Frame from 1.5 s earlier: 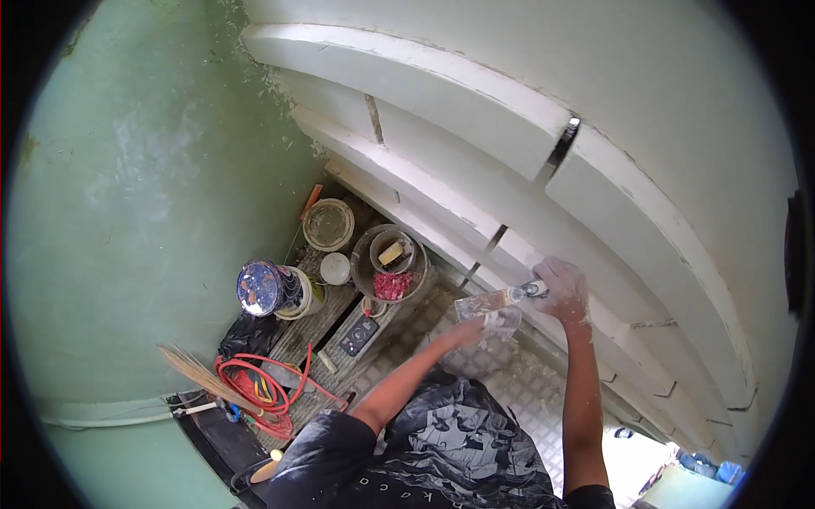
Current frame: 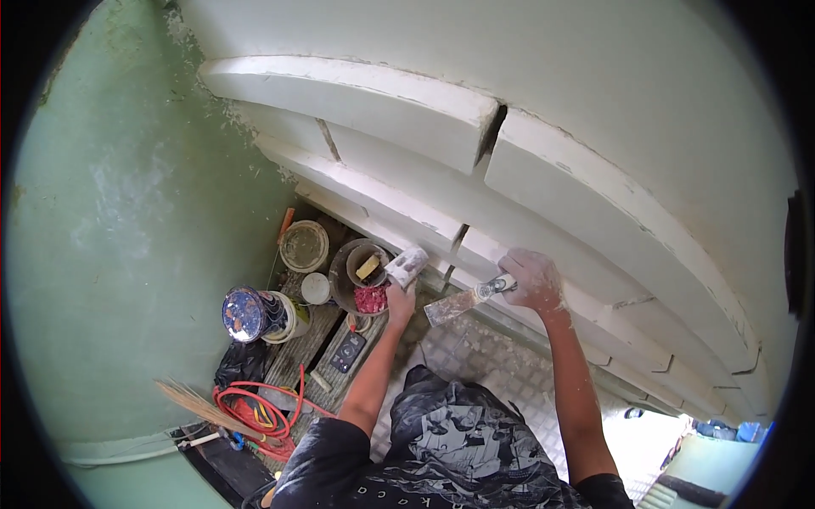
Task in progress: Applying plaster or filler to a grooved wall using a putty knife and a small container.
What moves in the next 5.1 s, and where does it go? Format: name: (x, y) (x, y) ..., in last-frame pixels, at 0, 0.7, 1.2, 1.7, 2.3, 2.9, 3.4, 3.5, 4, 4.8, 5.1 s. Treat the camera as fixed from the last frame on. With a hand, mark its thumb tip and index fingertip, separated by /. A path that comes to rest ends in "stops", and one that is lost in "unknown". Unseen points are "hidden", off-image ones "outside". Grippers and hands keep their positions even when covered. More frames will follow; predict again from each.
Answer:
putty knife: (471, 298) (468, 296) (462, 295) (456, 300) (461, 297) (456, 300) (480, 297) (491, 321) (470, 339) (528, 342) (556, 361)
dusty roll of sandpaper: (406, 266) (498, 322) (437, 294) (483, 317) (485, 313) (476, 314) (461, 325) (463, 342) (501, 356) (550, 380) (560, 392)
left hand: (415, 283)/(410, 275) (475, 339)/(483, 328) (433, 315)/(433, 310) (469, 334)/(473, 327) (474, 330)/(478, 322) (468, 329)/(475, 319) (467, 335)/(468, 327) (468, 355)/(471, 343) (486, 361)/(481, 351) (534, 372)/(526, 354) (550, 386)/(552, 371)
right hand: (508, 281)/(509, 270) (504, 282)/(503, 266) (498, 282)/(495, 266) (486, 282)/(481, 270) (494, 280)/(489, 267) (497, 282)/(493, 268) (486, 312)/(494, 295) (486, 338)/(498, 324) (469, 382)/(490, 366) (548, 400)/(560, 385) (551, 403)/(562, 389)

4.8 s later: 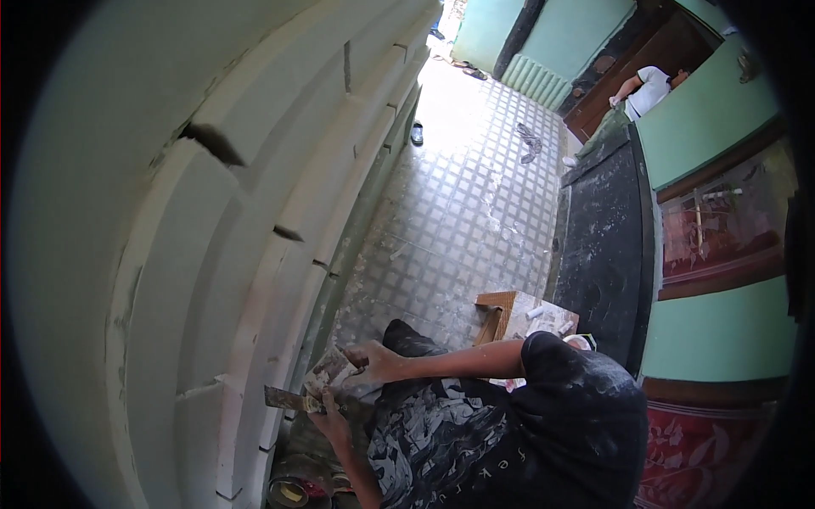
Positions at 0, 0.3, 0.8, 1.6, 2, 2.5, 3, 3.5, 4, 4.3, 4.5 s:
putty knife: (297, 402) (312, 363) (294, 383) (302, 369) (302, 382) (296, 385) (290, 405) (293, 443) (305, 480) (307, 489) (294, 490)
dusty roll of sandpaper: (331, 370) (347, 346) (355, 253) (395, 221) (353, 217) (398, 213) (371, 280) (314, 361) (305, 371) (316, 411) (300, 445)
left hand: (325, 392)/(312, 390) (339, 365)/(326, 358) (318, 381)/(313, 370) (322, 367)/(320, 358) (318, 379)/(318, 370) (314, 379)/(310, 370) (309, 399)/(307, 391) (312, 437)/(309, 429) (318, 472)/(312, 467) (315, 482)/(305, 476) (307, 485)/(296, 481)
right hand: (347, 386)/(335, 361) (357, 364)/(342, 349) (352, 262)/(344, 248) (385, 241)/(381, 227) (353, 230)/(345, 222) (388, 222)/(384, 214) (375, 293)/(372, 290) (340, 364)/(328, 366) (328, 382)/(322, 381) (328, 410)/(322, 410) (323, 444)/(320, 445)

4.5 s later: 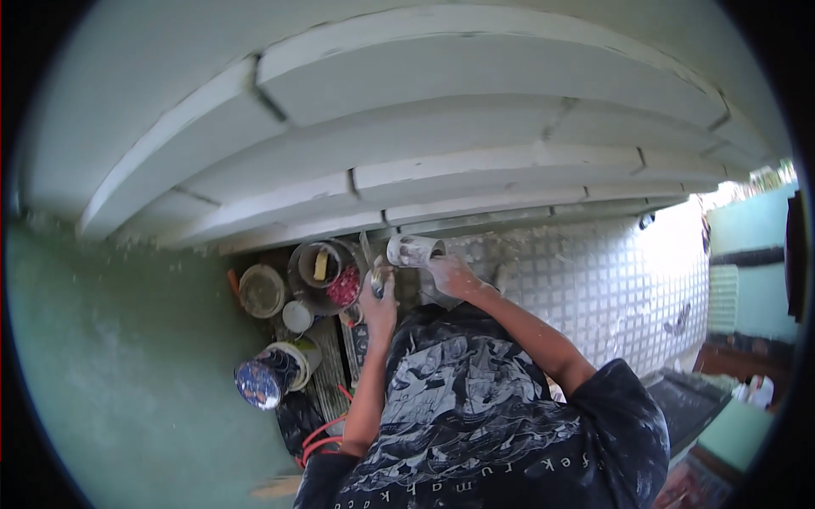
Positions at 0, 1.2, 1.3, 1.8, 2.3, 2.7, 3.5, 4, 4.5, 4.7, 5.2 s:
putty knife: (371, 266) (458, 246) (458, 241) (458, 220) (434, 171) (527, 168) (500, 276) (451, 353) (465, 356) (458, 339) (543, 262)
dusty roll of sandpaper: (415, 252) (492, 251) (496, 251) (731, 216) hidden (728, 126) (589, 90) (524, 22) (737, 101) (684, 86) (761, 159)
left hand: (389, 277)/(384, 264) (475, 267)/(471, 259) (477, 265)/(472, 259) (487, 220)/(487, 221) (440, 109)/(446, 117) (491, 105)/(508, 101) (490, 287)/(499, 268) (457, 355)/(463, 355) (474, 356)/(480, 357) (471, 336)/(477, 337) (558, 246)/(557, 235)
right hand: (432, 274)/(428, 271) (499, 270)/(503, 254) (503, 274)/(504, 250) (722, 216)/(726, 212) (769, 180)/(773, 178) (730, 145)/(733, 127) (621, 151)/(602, 119) (576, 80)/(562, 74) (717, 120)/(717, 117) (681, 138)/(683, 136) (749, 178)/(748, 177)

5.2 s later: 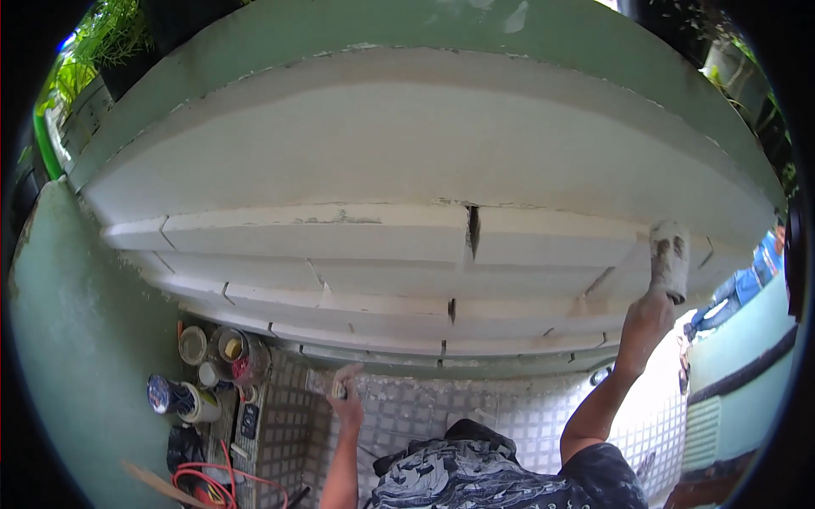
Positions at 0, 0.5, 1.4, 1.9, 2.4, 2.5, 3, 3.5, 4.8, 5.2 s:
putty knife: (330, 386) (374, 323) (417, 423) (398, 425) (398, 424) (396, 427) (387, 431) (376, 442) (298, 464) (256, 421)
dusty roll of sandpaper: (669, 261) (570, 249) (354, 210) (314, 240) (262, 221) (246, 232) (214, 257) (202, 222) (164, 335) (293, 364)
left hand: (351, 378)/(352, 369) (372, 295)/(374, 283) (421, 426)/(422, 417) (403, 426)/(405, 416) (403, 428)/(406, 414) (401, 429)/(403, 417) (395, 439)/(397, 428) (384, 448)/(386, 438) (324, 455)/(323, 446) (280, 406)/(272, 389)
right hand: (645, 298)/(644, 297) (576, 289)/(563, 267) (386, 260)/(363, 254) (352, 274)/(327, 265) (274, 255)/(260, 256) (258, 250)/(244, 248) (230, 268)/(218, 271) (195, 244)/(191, 246) (189, 346)/(171, 346) (308, 374)/(292, 353)

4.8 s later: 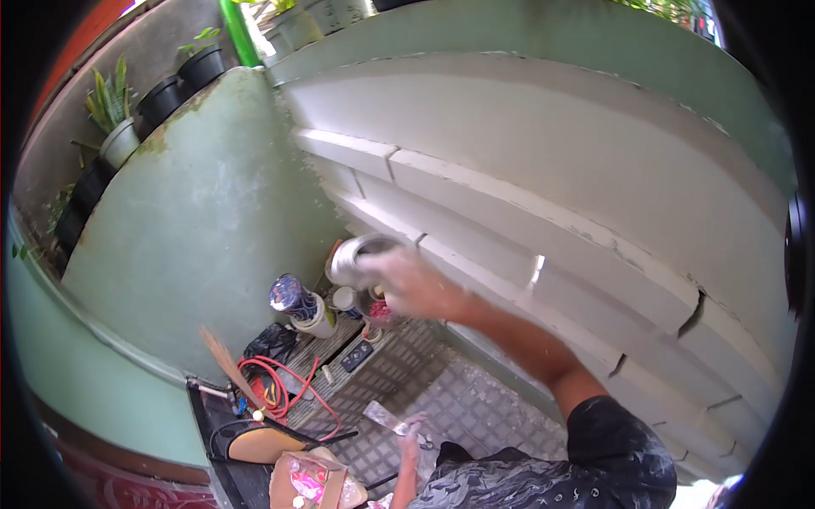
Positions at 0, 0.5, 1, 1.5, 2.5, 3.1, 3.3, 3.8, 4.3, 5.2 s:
putty knife: (391, 422) (404, 379) (499, 387) (533, 394) (516, 368) (502, 334) (507, 332) (492, 311) (475, 307) (499, 329)
dusty roll of sandpaper: (360, 261) (478, 348) (567, 374) (604, 404) (589, 391) (572, 390) (625, 410) hidden (787, 273) (781, 315)
left hand: (420, 427)/(425, 420) (441, 378)/(435, 357) (538, 386)/(532, 385) (570, 413)/(564, 398) (556, 392)/(543, 382) (530, 375)/(517, 369) (530, 368)/(520, 358) (520, 339)/(509, 333) (503, 334)/(492, 328) (528, 348)/(517, 346)
right hand: (384, 284)/(363, 275) (493, 365)/(486, 338) (578, 388)/(572, 369) (606, 426)/(604, 413) (585, 410)/(587, 394) (553, 417)/(565, 401) (603, 415)/(626, 411) (753, 271)/(760, 290) (748, 237)/(770, 236) (755, 328)/(763, 295)

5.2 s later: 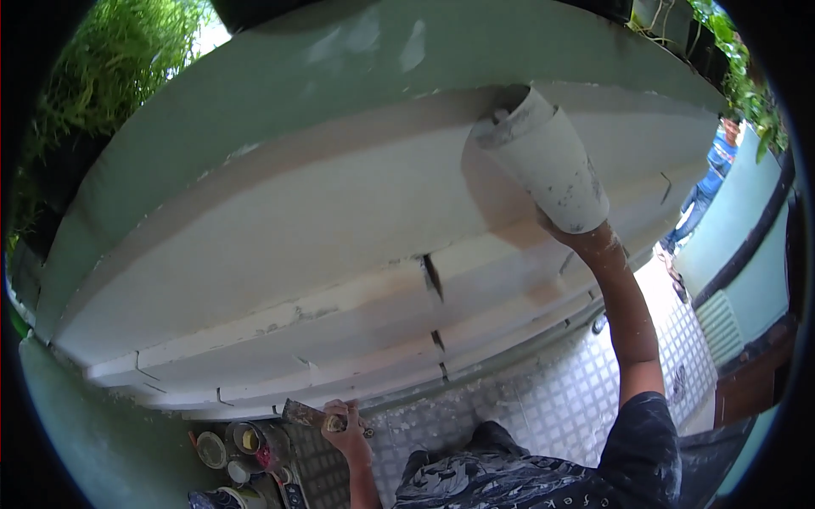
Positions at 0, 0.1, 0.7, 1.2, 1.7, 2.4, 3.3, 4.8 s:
putty knife: (318, 419) (329, 417) (420, 421) (475, 493) (567, 484) (612, 434) (587, 459) (570, 368)
dusty roll of sandpaper: (548, 159) (519, 169) (503, 226) (555, 216) (409, 138) (360, 239) (441, 182) (580, 163)
left hand: (354, 406)/(344, 415) (363, 403)/(353, 412) (446, 395)/(439, 407) (503, 465)/(491, 463) (584, 454)/(556, 460) (615, 403)/(593, 419) (591, 428)/(568, 442) (575, 349)/(577, 346)
right hand: (527, 197)/(508, 168) (506, 209)/(484, 180) (531, 240)/(510, 228) (576, 250)/(558, 212) (445, 156)/(427, 158) (377, 261)/(361, 264) (468, 195)/(452, 202) (603, 205)/(592, 196)

